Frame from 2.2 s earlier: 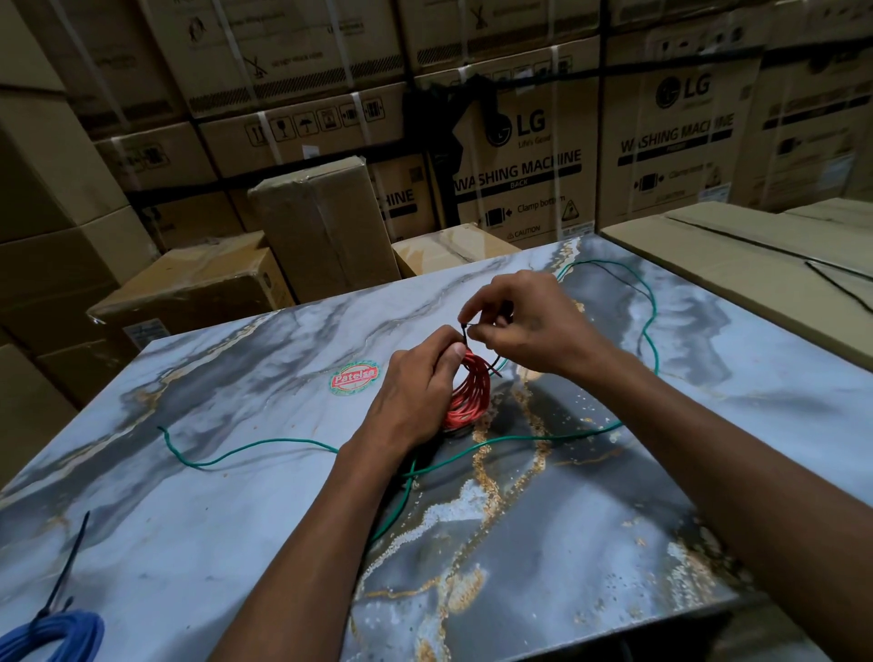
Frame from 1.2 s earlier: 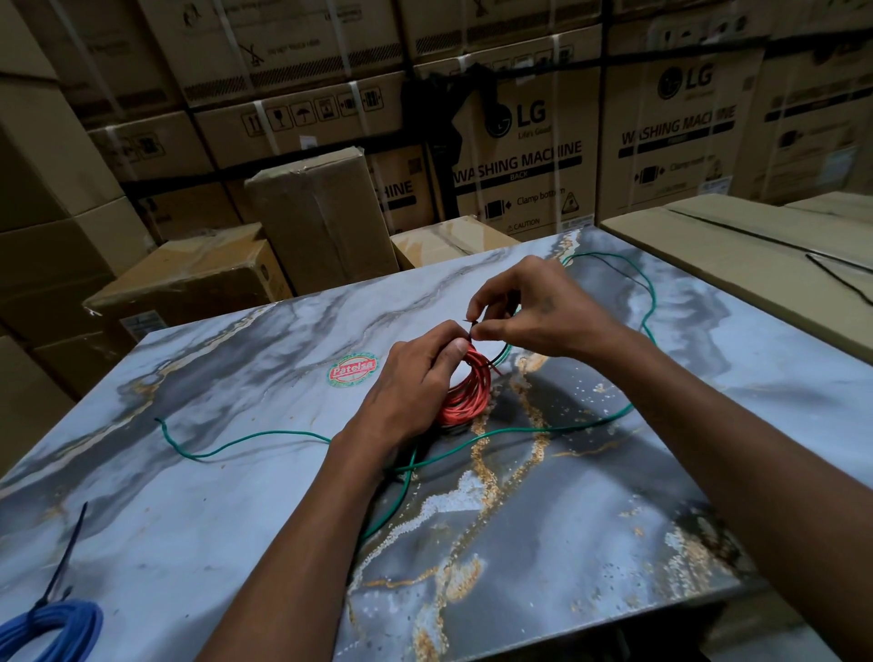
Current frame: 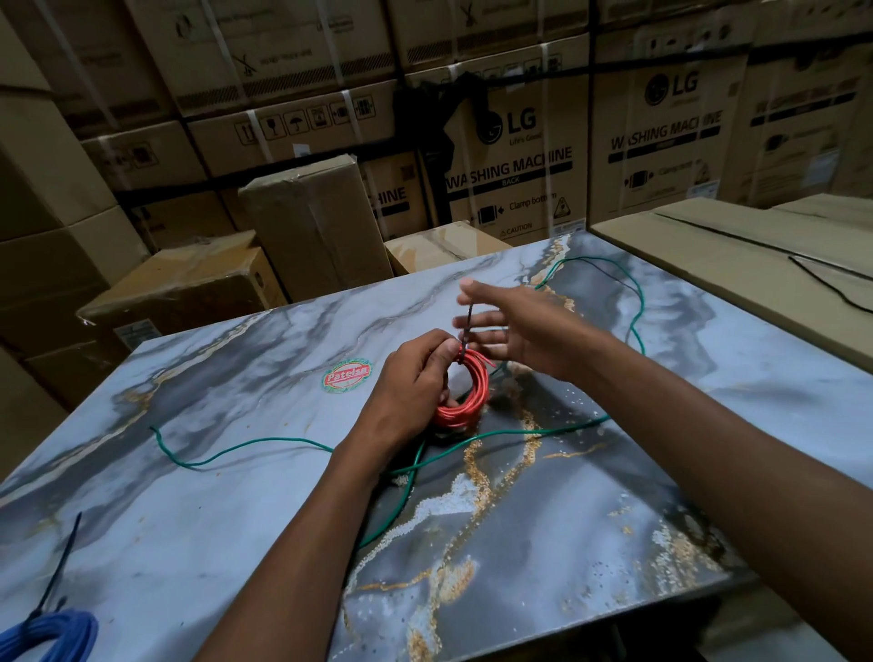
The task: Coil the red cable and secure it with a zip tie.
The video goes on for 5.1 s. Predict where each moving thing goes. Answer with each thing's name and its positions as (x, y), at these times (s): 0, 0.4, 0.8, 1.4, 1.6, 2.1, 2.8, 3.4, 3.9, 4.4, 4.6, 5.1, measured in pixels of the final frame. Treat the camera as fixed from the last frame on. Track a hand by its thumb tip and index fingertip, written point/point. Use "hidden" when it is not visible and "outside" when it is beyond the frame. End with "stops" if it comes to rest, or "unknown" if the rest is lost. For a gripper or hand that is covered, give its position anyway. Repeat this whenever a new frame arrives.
red cable coil: (462, 388) (456, 376) (454, 374) (434, 368) (427, 363) (434, 346) (448, 362) (433, 377) (442, 373) (447, 379) (444, 382) (437, 378)
black zip tie: (468, 321) (464, 298) (463, 288) (428, 286) (417, 288) (421, 271) (462, 279) (443, 294) (464, 284) (466, 289) (460, 289) (456, 294)
left hand: (451, 338)/(462, 363) (441, 328)/(454, 363) (442, 326)/(452, 351) (411, 321)/(423, 322) (401, 317)/(408, 315) (407, 318)/(444, 332) (425, 318)/(428, 350) (425, 315)/(412, 364) (432, 316)/(425, 356) (446, 331)/(437, 352) (438, 333)/(434, 354) (426, 323)/(423, 356)
right hand: (465, 288)/(459, 306) (457, 310)/(455, 312) (458, 291)/(455, 297) (435, 329)/(426, 344) (430, 328)/(413, 331) (444, 310)/(440, 316) (453, 302)/(447, 301) (437, 328)/(432, 329) (458, 312)/(452, 309) (458, 310)/(455, 308) (454, 317)/(449, 313) (444, 311)/(440, 317)

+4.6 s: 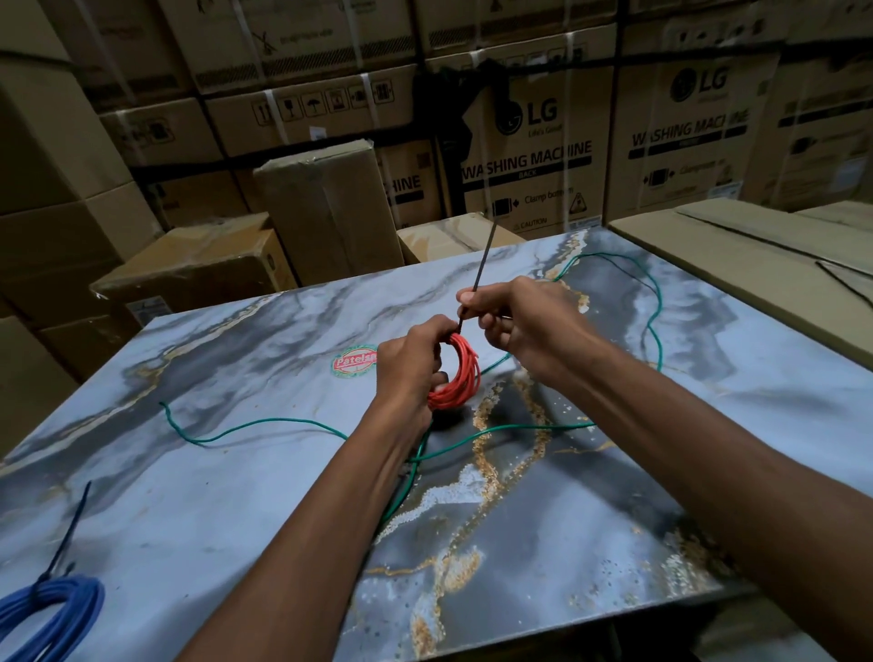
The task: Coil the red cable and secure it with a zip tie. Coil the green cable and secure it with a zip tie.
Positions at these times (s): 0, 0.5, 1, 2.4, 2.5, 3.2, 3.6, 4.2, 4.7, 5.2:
red cable coil: (456, 371) (448, 367) (469, 359) (426, 354) (414, 353) (385, 321) (203, 405) (225, 417) (172, 552) (167, 584)
black zip tie: (476, 278) (472, 283) (466, 271) (418, 291) (405, 297) (383, 296) (215, 372) (236, 390) (172, 495) (163, 509)
green cable: (513, 427) (513, 427) (513, 427) (513, 427) (513, 427) (443, 451) (407, 485) (364, 528) stops
left hand: (452, 322)/(447, 343) (440, 312)/(436, 345) (452, 308)/(467, 325) (418, 315)/(407, 332) (407, 315)/(398, 332) (338, 373)/(359, 395) (348, 486)/(351, 479) (235, 523)/(245, 527) outside/(17, 515) (10, 524)/(28, 515)
right hand: (468, 306)/(464, 302) (458, 300)/(454, 306) (466, 307)/(463, 307) (438, 312)/(434, 327) (426, 343)/(424, 332) (415, 330)/(411, 309) (248, 405)/(246, 380) (248, 421)/(252, 400) (201, 549)/(208, 517) (168, 548)/(224, 555)

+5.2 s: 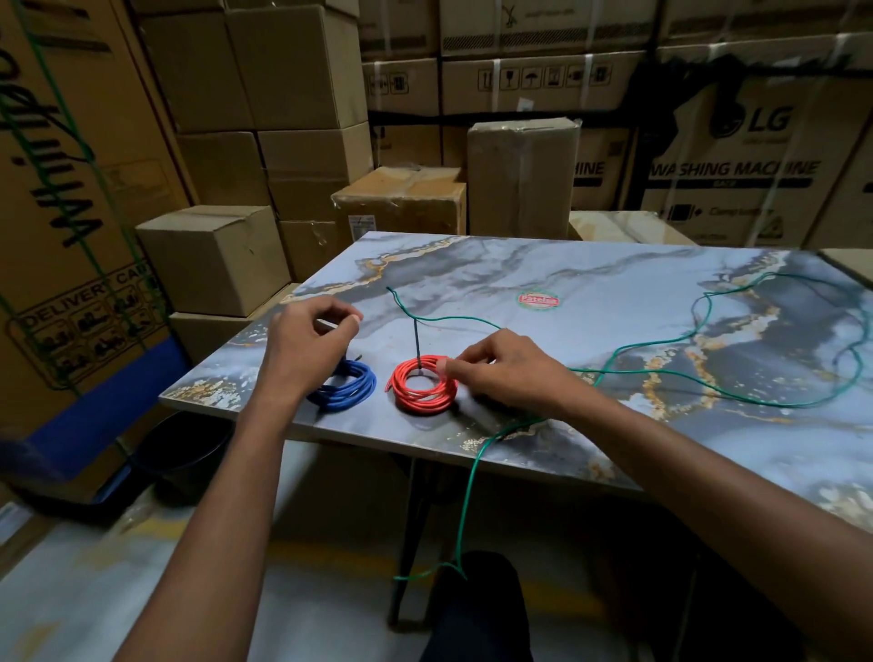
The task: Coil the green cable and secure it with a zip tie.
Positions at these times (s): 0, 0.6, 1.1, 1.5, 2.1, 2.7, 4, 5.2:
green cable: (603, 371) (646, 357) (659, 356) (648, 338) (634, 335) (661, 349) (720, 313) (697, 325)
left hand: (352, 315)/(359, 314) (458, 304)/(468, 305) (540, 308)/(544, 310) (571, 304)/(564, 288) (597, 266)/(586, 272) (608, 279)/(613, 293) (566, 233)/(594, 234) (633, 270)/(614, 282)
right hand: (438, 360)/(455, 384) (508, 437)/(476, 422) (527, 392)/(524, 394) (620, 309)/(617, 313) (628, 303)/(634, 248) (681, 276)/(668, 288) (617, 308)/(605, 310) (659, 266)/(637, 267)

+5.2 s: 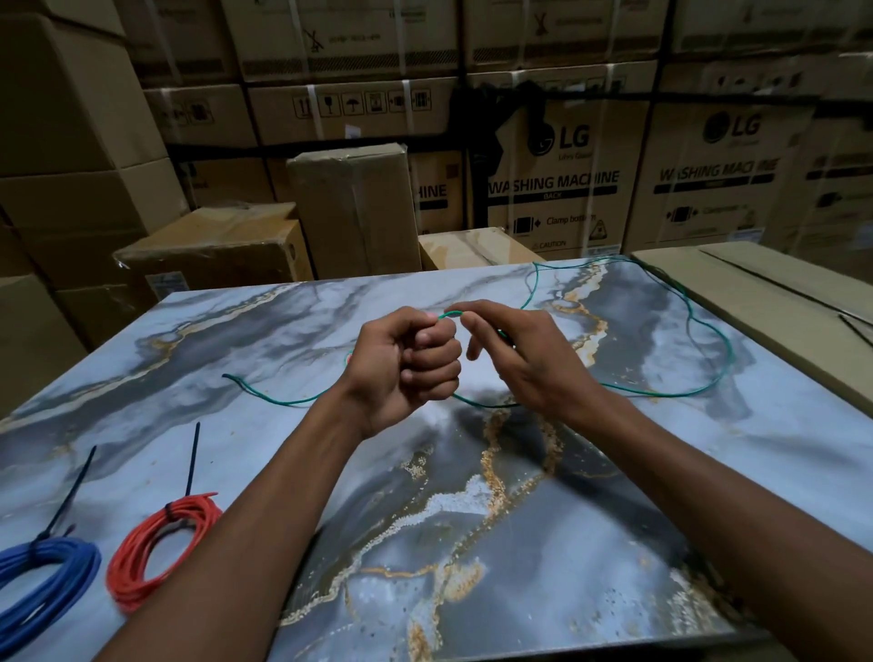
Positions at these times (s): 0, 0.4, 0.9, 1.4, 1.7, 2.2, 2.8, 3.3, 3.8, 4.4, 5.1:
green cable: (516, 382) (492, 362) (490, 351) (502, 361) (501, 360) (504, 352) (511, 343) (478, 368) (485, 368) (462, 345) (442, 354)
left hand: (439, 324)/(417, 345) (420, 316)/(391, 340) (432, 325)/(449, 349) (432, 308)/(473, 317) (449, 310)/(479, 318) (446, 309)/(432, 340) (441, 307)/(434, 332) (429, 319)/(418, 337) (451, 315)/(443, 338) (351, 292)/(332, 289) (384, 275)/(412, 293)
right hand: (469, 314)/(450, 315) (454, 316)/(444, 347) (458, 337)/(457, 332) (466, 308)/(481, 348) (469, 304)/(476, 324) (480, 299)/(489, 315) (547, 244)/(544, 260) (500, 319)/(478, 305) (484, 292)/(480, 299) (493, 320)/(481, 302) (442, 354)/(424, 348)

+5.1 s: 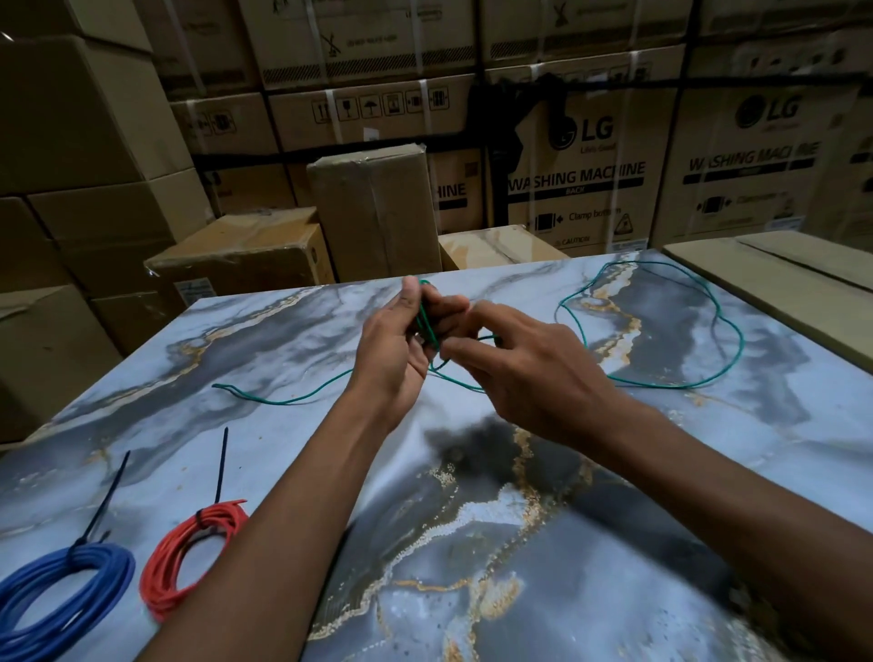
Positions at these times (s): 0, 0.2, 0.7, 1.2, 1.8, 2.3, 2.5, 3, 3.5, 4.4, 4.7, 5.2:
green cable: (471, 358) (473, 368) (489, 369) (515, 365) (496, 348) (468, 355) (455, 351) (476, 347) (500, 358) (468, 348) (435, 339) (435, 346)
left hand: (408, 277)/(438, 295) (435, 286)/(462, 315) (458, 317)/(439, 346) (468, 307)/(475, 328) (413, 294)/(414, 307) (369, 295)/(380, 296) (383, 292)/(405, 295) (464, 303)/(492, 330) (466, 308)/(465, 336) (425, 306)/(412, 326) (384, 310)/(374, 316) (388, 297)/(403, 307)
right hand: (470, 358)/(452, 351) (473, 333)/(469, 323) (488, 313)/(467, 305) (497, 300)/(489, 327) (561, 275)/(555, 269) (502, 368)/(474, 353) (473, 380)/(450, 372) (472, 349)/(462, 332) (499, 302)/(488, 297) (535, 294)/(530, 292) (576, 291)/(570, 285) (469, 382)/(455, 382)

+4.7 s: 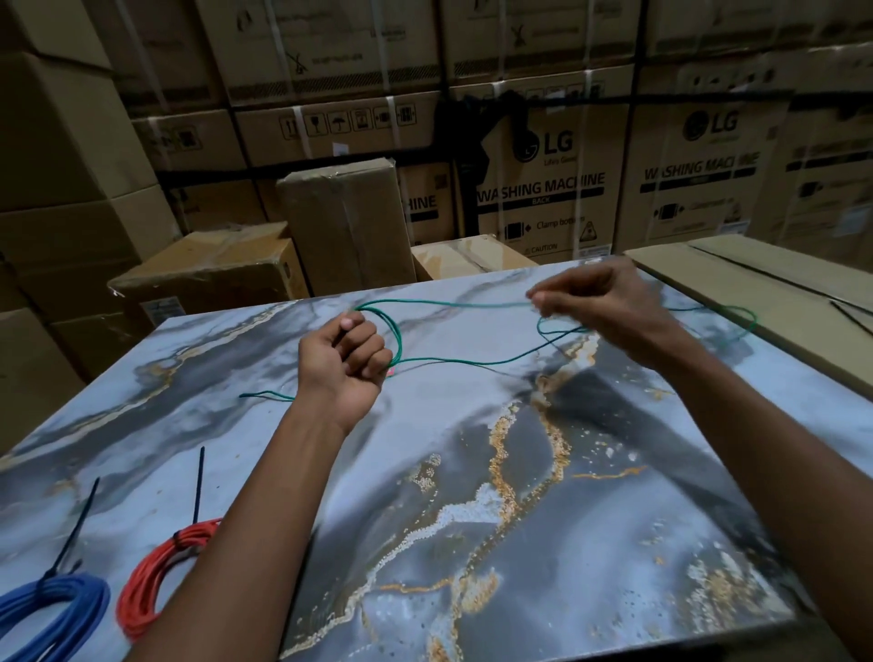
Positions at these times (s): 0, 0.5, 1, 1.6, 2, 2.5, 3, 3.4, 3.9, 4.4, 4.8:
green cable: (409, 348) (409, 354) (433, 360) (457, 355) (455, 355) (452, 349) (385, 345) (379, 346) (440, 361) (454, 358) (414, 341)
left hand: (358, 322)/(348, 328) (361, 309)/(376, 318) (424, 314)/(453, 337) (443, 322)/(462, 352) (424, 318)/(421, 348) (411, 305)/(410, 333) (343, 329)/(332, 332) (346, 308)/(368, 316) (441, 323)/(467, 343) (444, 323)/(453, 361) (386, 307)/(400, 332)
right hand: (540, 297)/(534, 291) (443, 388)/(429, 388) (445, 354)/(432, 344) (471, 318)/(467, 306) (468, 324)/(453, 300) (457, 327)/(442, 319) (508, 326)/(492, 309) (448, 397)/(425, 397) (457, 340)/(453, 327) (491, 306)/(474, 307) (476, 330)/(457, 322)

